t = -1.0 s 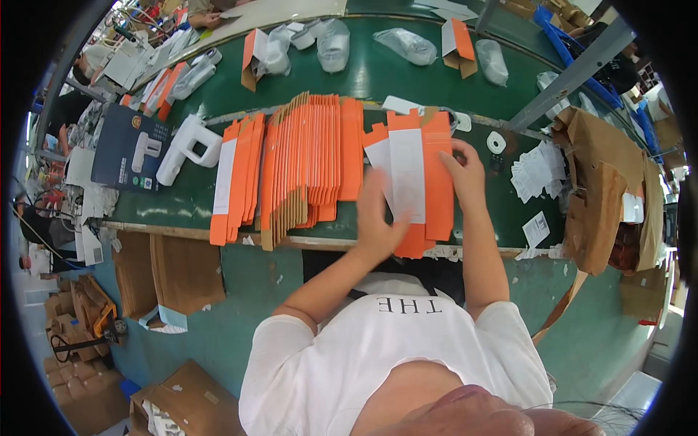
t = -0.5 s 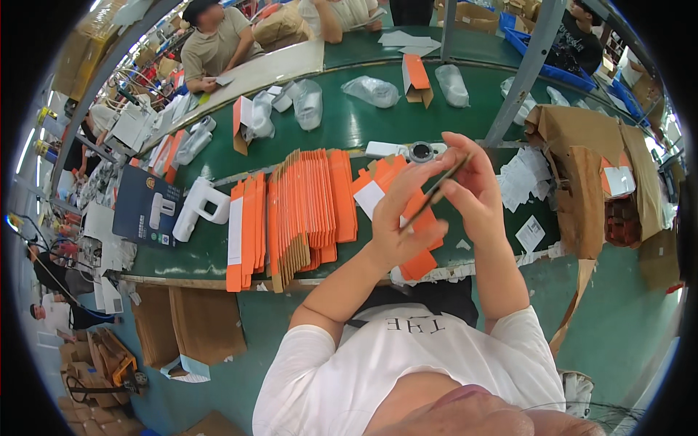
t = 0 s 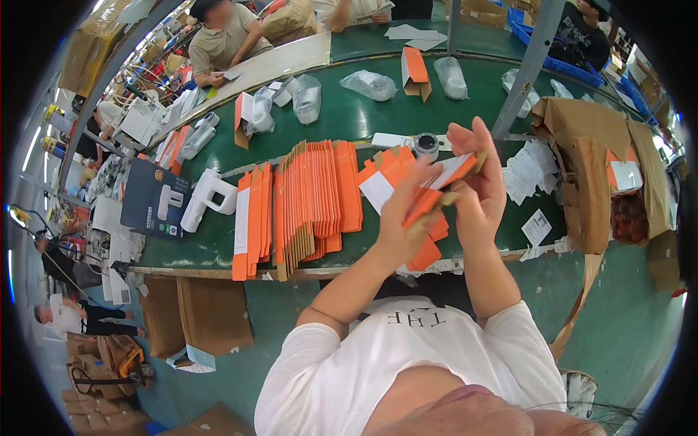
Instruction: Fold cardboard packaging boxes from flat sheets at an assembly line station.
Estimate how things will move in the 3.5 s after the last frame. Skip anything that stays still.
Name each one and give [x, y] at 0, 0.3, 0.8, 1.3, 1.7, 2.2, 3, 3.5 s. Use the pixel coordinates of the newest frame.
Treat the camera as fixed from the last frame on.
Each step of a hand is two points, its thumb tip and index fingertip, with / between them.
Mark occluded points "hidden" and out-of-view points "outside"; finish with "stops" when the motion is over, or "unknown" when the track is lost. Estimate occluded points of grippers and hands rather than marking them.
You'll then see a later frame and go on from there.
orange and white cardboard box: [441, 187] [424, 192] [425, 195] [435, 190] [457, 204] [411, 189] [409, 195] [455, 56]
left hand: [449, 231]/[422, 158] [411, 205]/[403, 140] [420, 205]/[416, 186] [429, 197]/[426, 165] [472, 240]/[454, 184] [359, 146]/[383, 140] [352, 166]/[375, 153] [427, 186]/[420, 174]
right hand: [466, 187]/[480, 121] [457, 221]/[445, 146] [464, 185]/[432, 137] [456, 192]/[435, 151] [478, 192]/[452, 131] [521, 194]/[522, 184] [463, 237]/[441, 192] [490, 96]/[481, 78]

